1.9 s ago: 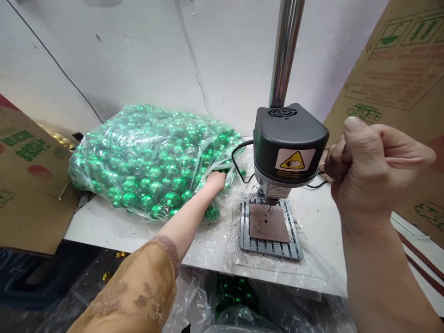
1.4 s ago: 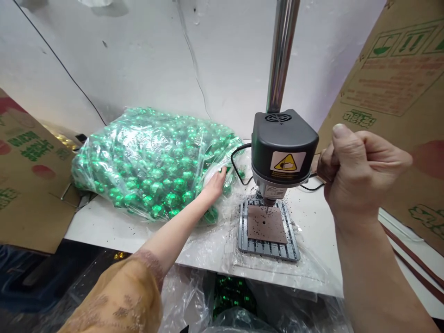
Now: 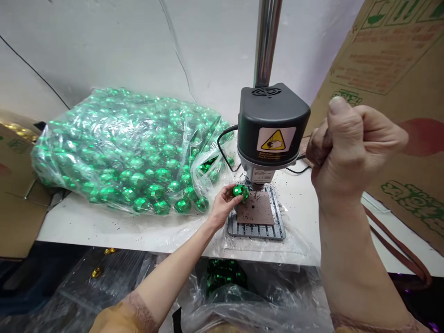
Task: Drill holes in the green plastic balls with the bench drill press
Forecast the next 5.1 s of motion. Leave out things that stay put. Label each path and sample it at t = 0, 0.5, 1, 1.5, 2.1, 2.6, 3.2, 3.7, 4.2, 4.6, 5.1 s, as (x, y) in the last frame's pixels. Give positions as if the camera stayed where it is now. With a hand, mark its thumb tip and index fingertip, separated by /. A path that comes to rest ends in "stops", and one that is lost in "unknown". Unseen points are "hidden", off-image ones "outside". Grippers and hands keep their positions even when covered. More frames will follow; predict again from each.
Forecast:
green faceted plastic ball: (241, 192) (250, 196) (252, 198) (253, 200) (255, 203) (255, 203) (255, 204) (255, 204) (255, 204) (253, 203) hidden
drill press feed lever: (302, 155) (303, 156) (304, 156) (303, 156) (302, 161) (300, 166) (299, 168) (298, 170) (299, 173) (301, 160) (301, 156)
left hand: (244, 195)/(236, 186) (254, 202)/(246, 186) (255, 207)/(248, 190) (260, 208)/(251, 192) (261, 212)/(253, 195) (261, 212)/(253, 196) (261, 212)/(252, 196) (262, 212)/(253, 196) (261, 211)/(253, 195) (262, 209)/(249, 195) (247, 290)/(252, 271)
right hand: (329, 98)/(333, 149) (333, 96)/(334, 148) (337, 94)/(330, 147) (340, 90)/(335, 147) (337, 119)/(323, 167) (332, 158)/(326, 192) (327, 170)/(333, 200) (319, 183)/(325, 208) (311, 193)/(315, 214) (324, 119)/(329, 164) (328, 101)/(324, 150)

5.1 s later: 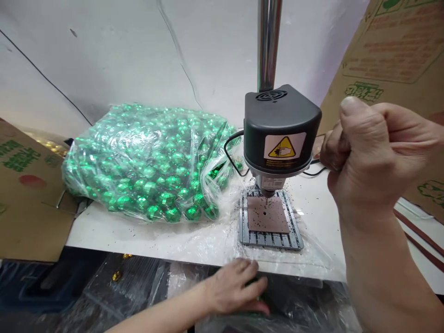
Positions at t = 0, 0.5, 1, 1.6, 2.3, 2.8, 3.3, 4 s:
green faceted plastic ball: hidden hidden (250, 207) (261, 208) (266, 208) stops
drill press feed lever: (316, 161) (316, 160) (317, 160) (318, 160) (316, 167) (316, 173) (316, 175) (315, 169)
left hand: (263, 302)/(268, 281) (218, 178)/(220, 172) (258, 215)/(251, 199) (271, 216)/(260, 200) (276, 218)/(264, 200) stops
right hand: (343, 99)/(343, 152) (343, 102)/(350, 155) (342, 99)/(354, 153) (341, 100)/(351, 153) (356, 137)/(353, 188) (350, 172)/(346, 204) (348, 192)/(353, 216) (349, 136)/(357, 188)

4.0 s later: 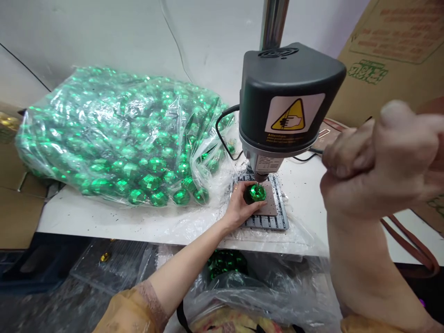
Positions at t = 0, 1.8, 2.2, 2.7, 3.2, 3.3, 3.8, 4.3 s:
green faceted plastic ball: hidden hidden (223, 163) (240, 188) (246, 189) (247, 189) (248, 191) (251, 192)
left hand: (267, 202)/(255, 185) (216, 156)/(218, 149) (225, 162)/(225, 157) (243, 190)/(236, 180) (249, 193)/(243, 180) (250, 194)/(243, 180) (253, 197)/(247, 182) (258, 201)/(248, 185)
right hand: (367, 108)/(358, 172) (372, 70)/(358, 144) (378, 71)/(360, 145) (381, 65)/(367, 145) (378, 74)/(348, 144) (378, 76)/(350, 146) (386, 67)/(369, 147) (374, 80)/(350, 148)

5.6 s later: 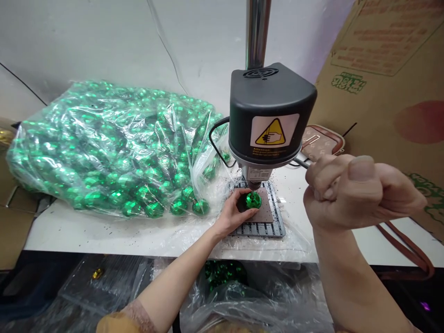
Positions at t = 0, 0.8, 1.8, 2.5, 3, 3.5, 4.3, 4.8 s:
green faceted plastic ball: (253, 201) (254, 201) (255, 275) hidden hidden hidden hidden hidden
green faceted plastic ball: hidden hidden hidden hidden (214, 170) (242, 195) (252, 200) (254, 200)
drill press feed lever: (302, 164) (301, 168) (305, 153) (304, 152) (305, 152) (305, 153) (305, 153) (303, 161)
left hand: (260, 209)/(250, 193) (261, 210)/(250, 194) (262, 295)/(256, 271) (214, 153)/(212, 147) (220, 172)/(218, 162) (246, 199)/(242, 185) (258, 210)/(251, 192) (259, 211)/(250, 192)
right hand: (342, 152)/(333, 191) (324, 189)/(332, 211) (341, 83)/(344, 146) (344, 72)/(341, 147) (346, 87)/(338, 149) (350, 79)/(341, 149) (348, 87)/(336, 152) (339, 140)/(337, 187)

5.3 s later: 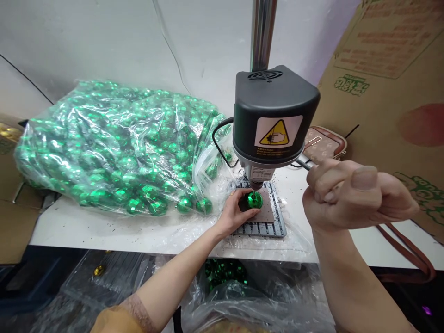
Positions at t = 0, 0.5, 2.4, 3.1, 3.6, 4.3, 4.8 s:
green faceted plastic ball: hidden hidden hidden (239, 191) (248, 191) (254, 200) (254, 200)
drill press feed lever: (304, 165) (303, 169) (306, 157) (307, 158) (307, 157) (307, 156) (306, 161)
left hand: (261, 211)/(252, 192) (261, 211)/(253, 193) (215, 169)/(215, 161) (244, 191)/(233, 184) (252, 195)/(244, 183) (261, 210)/(251, 192) (261, 209)/(251, 192)

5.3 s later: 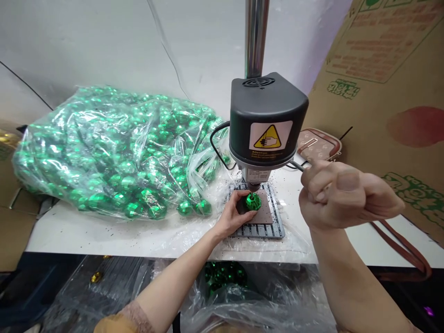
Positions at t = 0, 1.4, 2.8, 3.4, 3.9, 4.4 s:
green faceted plastic ball: hidden hidden hidden (238, 201) (247, 199) (251, 201)
drill press feed lever: (298, 166) (298, 158) (300, 153) stops
left hand: (258, 212)/(249, 195) (257, 209)/(247, 194) (209, 167)/(207, 163) (244, 195)/(239, 190) (253, 198)/(247, 192) (258, 205)/(251, 193)
right hand: (333, 169)/(337, 199) (336, 111)/(327, 165) (328, 89)/(323, 142) (332, 86)/(332, 141) stops

